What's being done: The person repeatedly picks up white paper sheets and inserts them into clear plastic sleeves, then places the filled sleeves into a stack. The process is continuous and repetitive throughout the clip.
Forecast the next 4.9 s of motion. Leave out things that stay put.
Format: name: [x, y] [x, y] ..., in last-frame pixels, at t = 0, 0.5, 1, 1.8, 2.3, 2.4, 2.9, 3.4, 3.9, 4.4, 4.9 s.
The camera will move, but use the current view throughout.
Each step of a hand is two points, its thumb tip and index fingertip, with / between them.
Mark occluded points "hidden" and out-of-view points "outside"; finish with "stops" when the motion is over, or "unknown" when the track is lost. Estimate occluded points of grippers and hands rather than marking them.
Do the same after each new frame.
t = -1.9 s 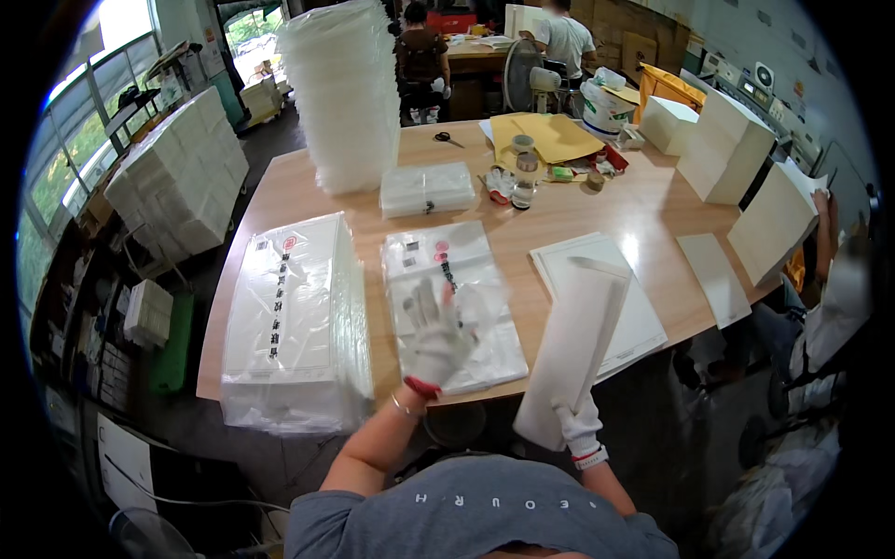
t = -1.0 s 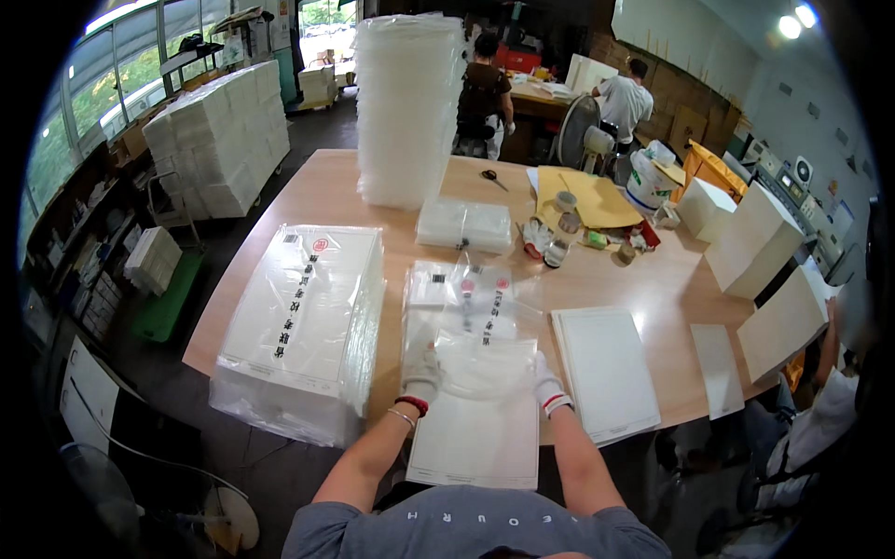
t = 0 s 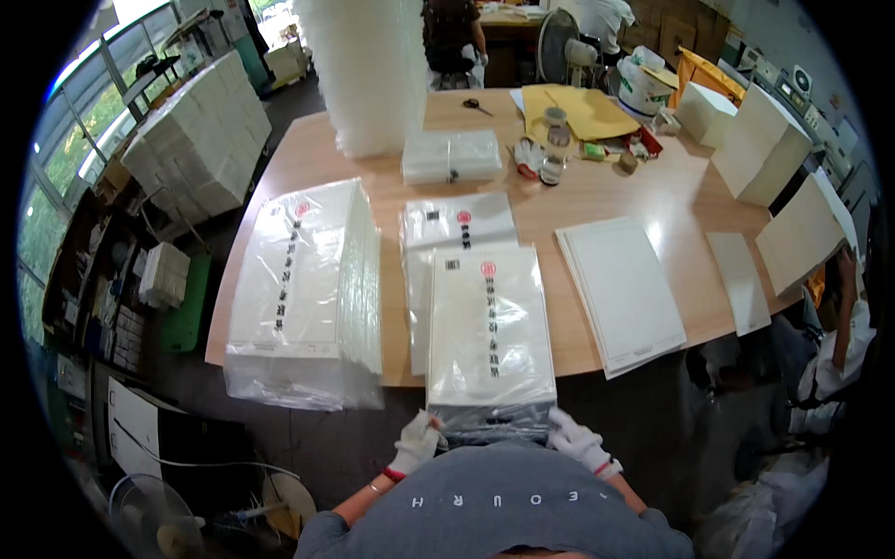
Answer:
white paper sheets: [489, 328] [333, 247] [295, 270] stops
clear printed plastic sleeve: [489, 340] [332, 269] [294, 283] stops
white paper sheets: [622, 291] [622, 291] [622, 291] [622, 291] [622, 291] [622, 291] [636, 282] [590, 364] [581, 355] [490, 338] [484, 351]
clear printed plastic sleeve: [454, 235] [454, 235] [454, 235] [469, 276] [470, 279] [475, 278] [477, 285] [477, 285] [469, 281] [472, 260] [474, 274]
left hand: [435, 430]/[438, 428] [260, 385]/[272, 381] [377, 410]/[380, 414] [438, 276]/[444, 283] [479, 288]/[475, 261] [474, 301]/[469, 268] [543, 388]/[549, 382] [545, 398]/[539, 381] [475, 313]/[460, 268] [501, 325]/[504, 308] [438, 329]/[427, 306]
right hand: [554, 436]/[554, 413] [408, 352]/[395, 351] [439, 399]/[435, 398] [504, 329]/[511, 323] [478, 353]/[474, 339] [517, 370]/[514, 362] [625, 344]/[627, 343] [618, 389]/[602, 389] [574, 408]/[580, 391] [537, 321]/[564, 298] [528, 325]/[543, 294]

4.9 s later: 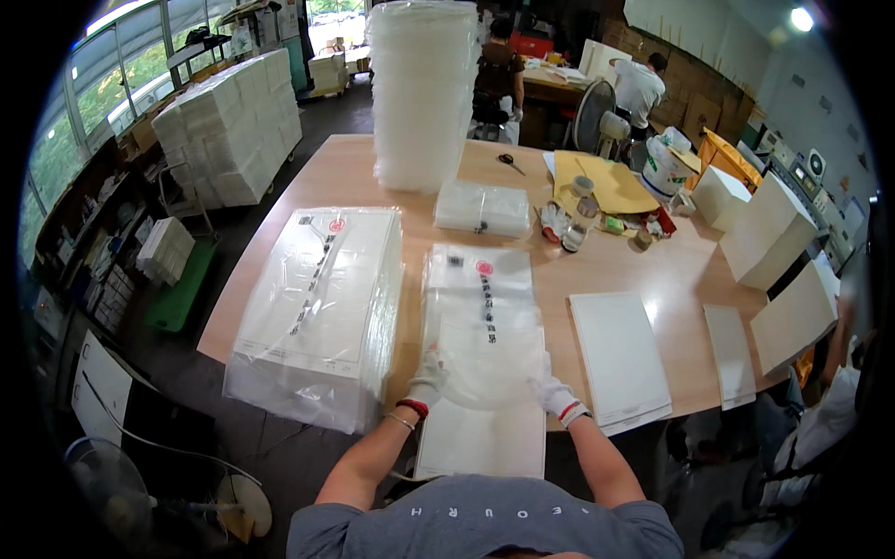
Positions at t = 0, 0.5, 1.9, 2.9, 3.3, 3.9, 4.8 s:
white paper sheets: [484, 398] [491, 404] [320, 283] stops
clear printed plastic sleeve: [485, 324] [490, 406] [316, 295] stops
white paper sheets: [620, 356] [620, 356] [620, 356] [620, 356] [620, 356] [621, 359] [590, 413]
left hand: [444, 370]/[437, 347] [435, 472]/[432, 469] [378, 441]/[378, 437] [486, 324]/[487, 321] [495, 342]/[494, 314] [555, 419]/[561, 418] [522, 384]/[523, 375]
right hand: [530, 380]/[549, 353] [527, 485]/[531, 460] [454, 440]/[449, 437] [489, 370]/[493, 353] [528, 414]/[532, 398] [606, 416]/[605, 412] [573, 442]/[579, 432]

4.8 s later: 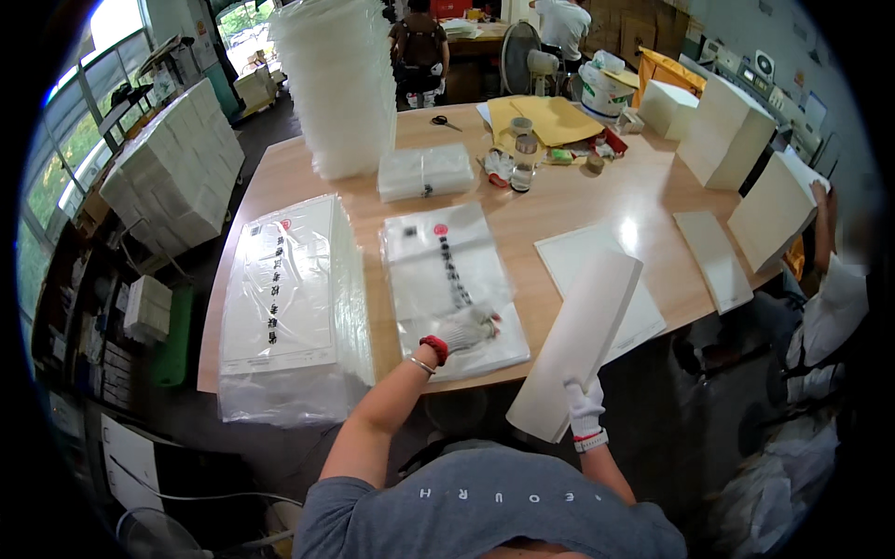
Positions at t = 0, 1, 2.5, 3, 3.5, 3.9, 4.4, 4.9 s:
white paper sheets: [578, 345] [491, 355] [439, 322] [284, 282] stops
clear printed plastic sleeve: [452, 289] [477, 280] [443, 333] [284, 296] stops
white paper sheets: [573, 259] [573, 259] [573, 259] [573, 259] [573, 259] [573, 259] [573, 259] [610, 277]
clear printed plastic sleeve: hidden [413, 261] [413, 261] [413, 261] [456, 293] [454, 291] [453, 289] [468, 282]
left hand: [501, 332]/[501, 323] [463, 310]/[467, 296] [405, 417]/[404, 424] [235, 403]/[236, 392] [469, 342]/[462, 335] [452, 312]/[448, 314] [473, 256]/[469, 244] [469, 305]/[473, 289]
right hand: [569, 379]/[573, 366] [524, 295]/[538, 279] [497, 377]/[488, 366] [350, 395]/[344, 394] [500, 403]/[496, 400] [471, 323]/[470, 324] [460, 326]/[459, 306] [599, 363]/[602, 351]

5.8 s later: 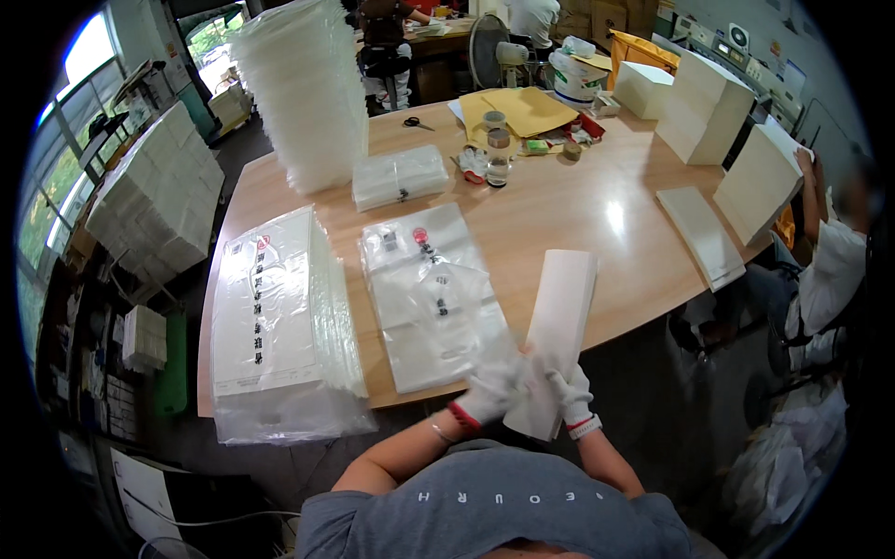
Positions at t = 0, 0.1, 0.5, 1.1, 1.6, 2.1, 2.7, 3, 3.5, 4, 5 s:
white paper sheets: [555, 342] [555, 340] [496, 340] [467, 360] [468, 347] [437, 330] [270, 299] stops
clear printed plastic sleeve: [435, 296] [435, 296] [462, 285] [453, 289] [470, 354] [441, 344] [270, 312] [264, 307] stops
stack of white paper: [701, 236] [701, 236] [701, 236] [701, 236] [701, 236] [701, 236] [701, 236] [701, 236] [701, 236] [701, 236] [676, 248]
white paper sheets: hidden hidden hidden hidden hidden hidden hidden hidden hidden [729, 204] [675, 253]
left hand: [518, 379]/[517, 342] [460, 323]/[449, 289] [516, 341]/[516, 318] [414, 344]/[406, 331] [434, 437]/[434, 429] [404, 424]/[403, 430] [248, 432]/[248, 424] [408, 429]/[410, 428] [577, 317]/[575, 298] stops
right hand: [549, 373]/[554, 363] [549, 384]/[551, 371] [508, 361]/[518, 339] [510, 323]/[517, 294] [536, 413]/[536, 404] [497, 391]/[485, 382] [350, 400]/[348, 403] [525, 349]/[516, 347] [649, 343]/[641, 347] [752, 272]/[744, 272] [704, 240]/[706, 246]

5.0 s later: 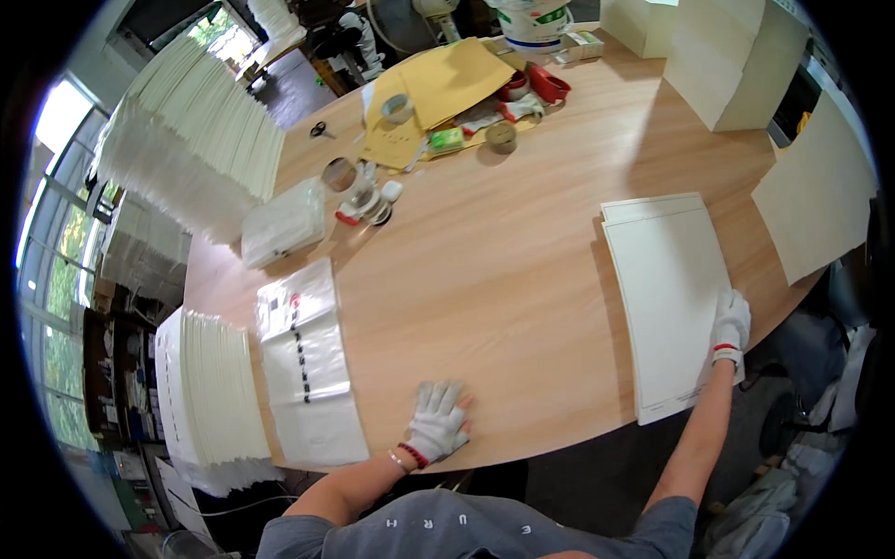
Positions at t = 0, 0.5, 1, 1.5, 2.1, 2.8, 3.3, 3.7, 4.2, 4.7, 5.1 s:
stack of white paper: [668, 305] [490, 379] [405, 430] stops
white paper sheets: [671, 305] [521, 364] [469, 387] [469, 387] [469, 387] [437, 456] [429, 461] [364, 454] [386, 430] [351, 460] [329, 442]
clear printed plastic sleeve: [308, 363] [308, 363] [318, 371] [313, 372] [274, 403] [281, 400] [281, 400] [267, 399] [319, 379] [338, 454] [325, 460]
left hand: [467, 424]/[468, 401] [349, 458]/[347, 455] [336, 433]/[337, 429] [294, 391]/[300, 386] [260, 437]/[234, 421] [358, 502]/[366, 470] [272, 439]/[249, 418] [275, 416]/[292, 405] [328, 434]/[318, 426] [321, 507]/[318, 505] [309, 513]/[308, 513]
right hand: [722, 291]/[726, 295] [563, 352]/[590, 350] [468, 436]/[482, 418] [342, 433]/[351, 425] [417, 481]/[412, 464] [462, 511]/[448, 494] [372, 519]/[387, 503] [353, 515]/[362, 504] [387, 405]/[395, 387] [404, 522]/[403, 499] [397, 538]/[397, 521]

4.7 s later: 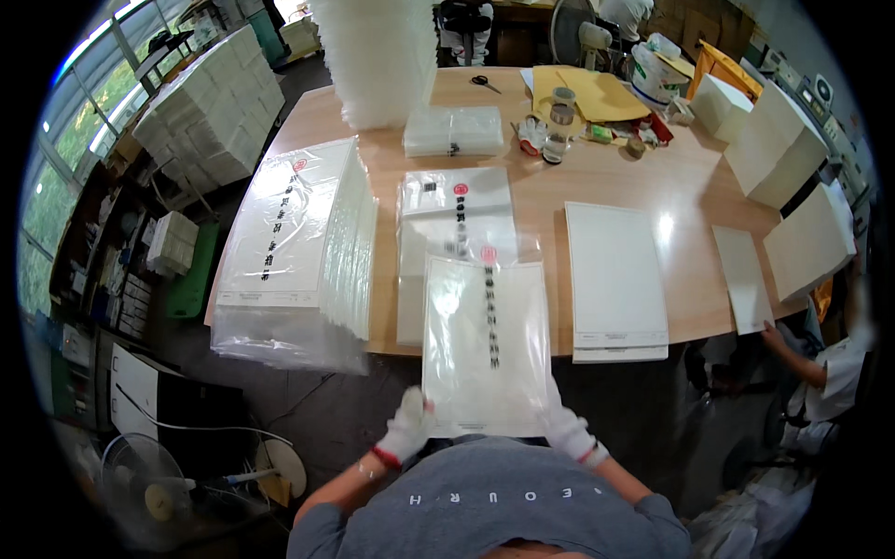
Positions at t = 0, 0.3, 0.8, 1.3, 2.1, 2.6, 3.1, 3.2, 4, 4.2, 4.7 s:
white paper sheets: [485, 347] [482, 318] [356, 239] [291, 227] stops
clear printed plastic sleeve: [487, 333] [480, 333] [352, 258] [289, 240] stops
white paper sheets: [617, 275] [617, 275] [617, 275] [617, 275] [617, 275] [617, 275] [621, 276] [624, 278] [565, 345] [526, 339] [467, 316]
clear printed plastic sleeve: [450, 221] [450, 221] [450, 221] [450, 221] [456, 249] [458, 252] [462, 256] [462, 256] [462, 256] [462, 252] [474, 244]
left hand: [430, 403]/[423, 402] [412, 411]/[412, 410] [279, 365]/[279, 371] [326, 374]/[330, 372] [450, 259]/[451, 262] [467, 250]/[465, 234] [487, 319]/[487, 303] [526, 344]/[533, 341] [503, 336]/[495, 294] [483, 265]/[489, 252] [503, 306]/[515, 288]
right hand: [538, 412]/[538, 387] [533, 429]/[532, 411] [420, 335]/[412, 319] [391, 366]/[388, 363] [483, 295]/[485, 294] [459, 307]/[461, 292] [587, 331]/[595, 320] [591, 329]/[594, 326] [556, 370]/[567, 357] [549, 387]/[554, 375] [528, 292]/[551, 281]

